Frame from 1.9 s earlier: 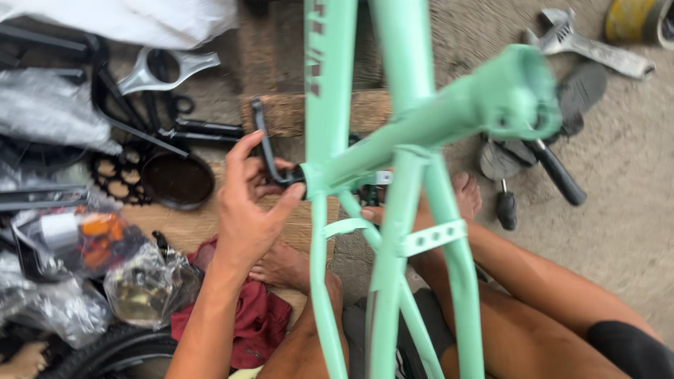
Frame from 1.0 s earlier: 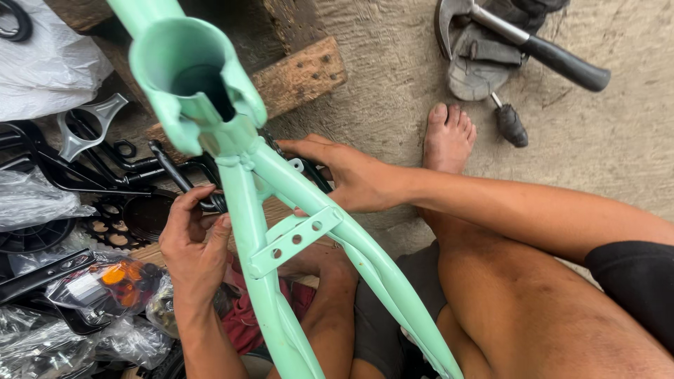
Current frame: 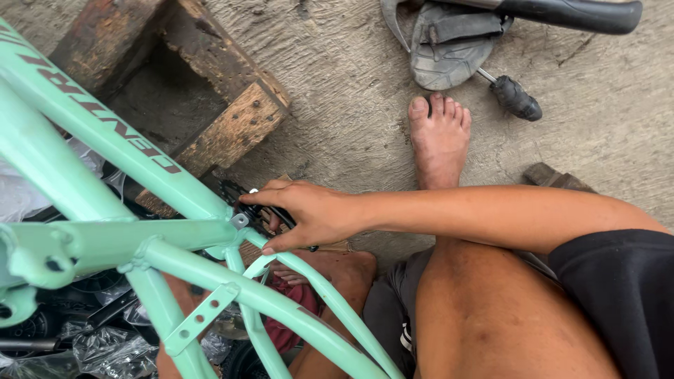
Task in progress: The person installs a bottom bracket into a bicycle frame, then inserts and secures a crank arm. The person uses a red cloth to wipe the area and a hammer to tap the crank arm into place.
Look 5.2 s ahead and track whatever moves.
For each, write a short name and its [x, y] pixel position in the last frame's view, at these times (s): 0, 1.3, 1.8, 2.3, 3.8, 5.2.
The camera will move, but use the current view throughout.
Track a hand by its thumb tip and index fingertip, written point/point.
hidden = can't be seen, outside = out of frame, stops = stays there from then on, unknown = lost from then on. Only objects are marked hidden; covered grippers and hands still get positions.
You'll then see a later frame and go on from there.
red cloth: [293, 297] [293, 297] [293, 297] [293, 297] [293, 297] [251, 325]
black one-piece crank with chainring: [253, 211] [262, 184] [264, 181] [262, 182] [260, 181] [262, 172]
left hand: [215, 249]/[182, 225] [246, 233]/[206, 216] [251, 229]/[217, 209] [253, 234]/[210, 207] [248, 227]/[212, 206] [201, 262]/[222, 260]
right hand: [270, 254]/[241, 197] [332, 177]/[316, 144] [330, 174]/[314, 137] [327, 177]/[311, 140] [329, 177]/[312, 140] [333, 168]/[321, 129]

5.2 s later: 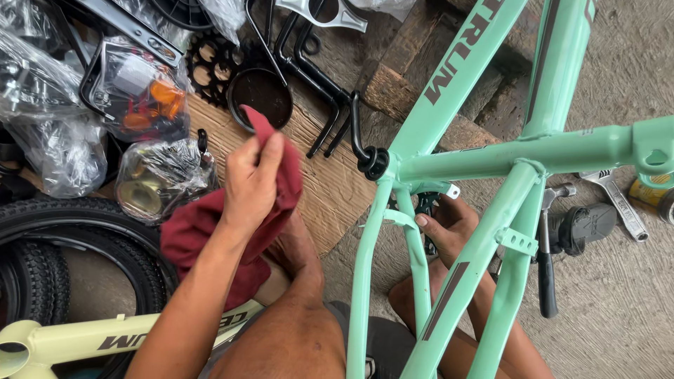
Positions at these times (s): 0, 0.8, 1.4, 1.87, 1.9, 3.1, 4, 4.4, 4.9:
red cloth: [247, 232] [247, 204] [281, 180] [283, 193] [283, 198] [303, 208] [316, 209] [328, 209] [324, 213]
black one-piece crank with chainring: [359, 152] [357, 153] [354, 156] [421, 206] [421, 207] [419, 206] [414, 207] [401, 208] [404, 206]
left hand: [281, 139]/[283, 157] [323, 175]/[318, 152] [286, 130]/[296, 131] [342, 178]/[369, 155] [344, 175]/[370, 153] [345, 165]/[369, 145] [333, 170]/[366, 145] [335, 173]/[368, 147] [339, 174]/[369, 144]
right hand: [417, 219]/[427, 191] [415, 218]/[425, 188] [413, 220]/[421, 190] [411, 222]/[421, 191] [411, 222]/[421, 191] [411, 221]/[417, 193] [403, 225]/[409, 202] [396, 227]/[414, 197] [397, 226]/[417, 194]

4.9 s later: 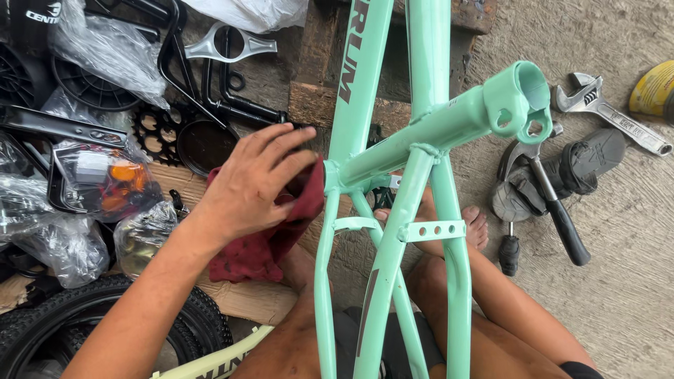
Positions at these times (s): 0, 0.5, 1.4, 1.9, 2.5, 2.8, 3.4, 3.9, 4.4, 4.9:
red cloth: [269, 240] [264, 235] [237, 245] stops
black one-piece crank with chainring: [381, 197] [387, 197] [307, 172] [307, 172] [311, 174] stops
left hand: [293, 192]/[307, 156] [296, 190]/[309, 156] [312, 192]/[310, 153] [318, 196]/[312, 155] [289, 167]/[310, 150] [287, 166]/[315, 149] [292, 172]/[312, 146] [312, 193]/[315, 151] stops
right hand: [379, 219]/[392, 180] [379, 217]/[385, 189] [378, 216]/[377, 189] [379, 214]/[380, 188] stops

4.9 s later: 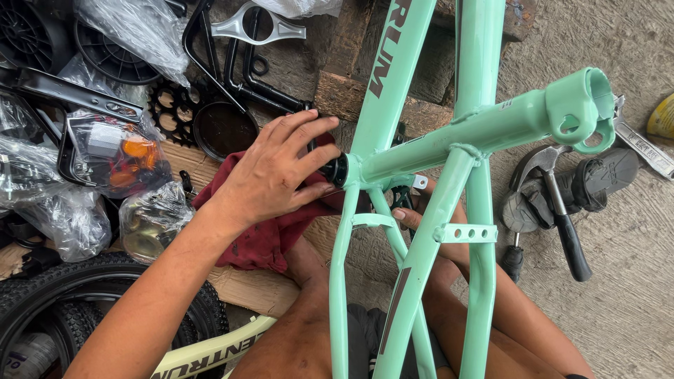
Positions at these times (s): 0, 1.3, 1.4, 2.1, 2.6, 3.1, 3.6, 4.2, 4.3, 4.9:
black one-piece crank with chainring: [327, 169] [324, 166] [324, 166] [323, 164] [323, 165] [323, 166] [323, 167] [322, 164] [322, 164] [304, 168]
right hand: [395, 213]/[398, 186] [396, 213]/[398, 186] [396, 213]/[399, 188] [395, 213]/[400, 188] [395, 214]/[397, 187] [395, 214]/[398, 190] [396, 215]/[399, 188] [395, 213]/[395, 184] [393, 212]/[394, 182] [385, 213]/[381, 186]

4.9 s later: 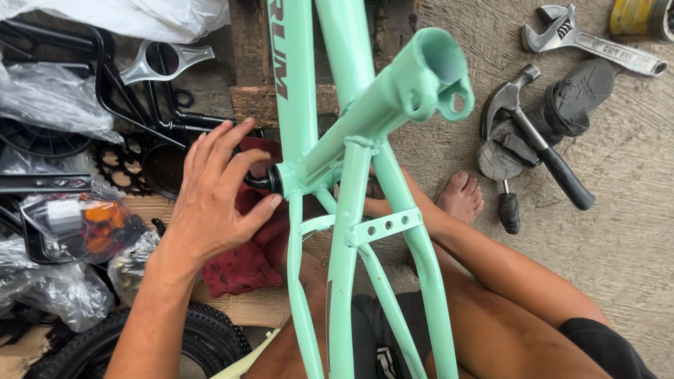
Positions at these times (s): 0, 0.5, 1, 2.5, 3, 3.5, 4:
black one-piece crank with chainring: [257, 182] [254, 183] [276, 172] [314, 140] [300, 154] [290, 165] [284, 168]
black threaded bottom bracket ring: [275, 180] [273, 180] [282, 173] [295, 158] [289, 167] [286, 173] [286, 173]
left hand: [276, 198]/[264, 163] [273, 198]/[263, 162] [280, 192]/[265, 157] [295, 178]/[279, 150] [282, 178]/[276, 156] [284, 193]/[266, 162] [283, 191]/[268, 166]
right hand: [351, 202]/[342, 175] [352, 207]/[342, 181] [360, 197]/[353, 168] [390, 166]/[389, 149] [377, 180]/[375, 157] [371, 190]/[366, 157] [367, 195]/[360, 166]

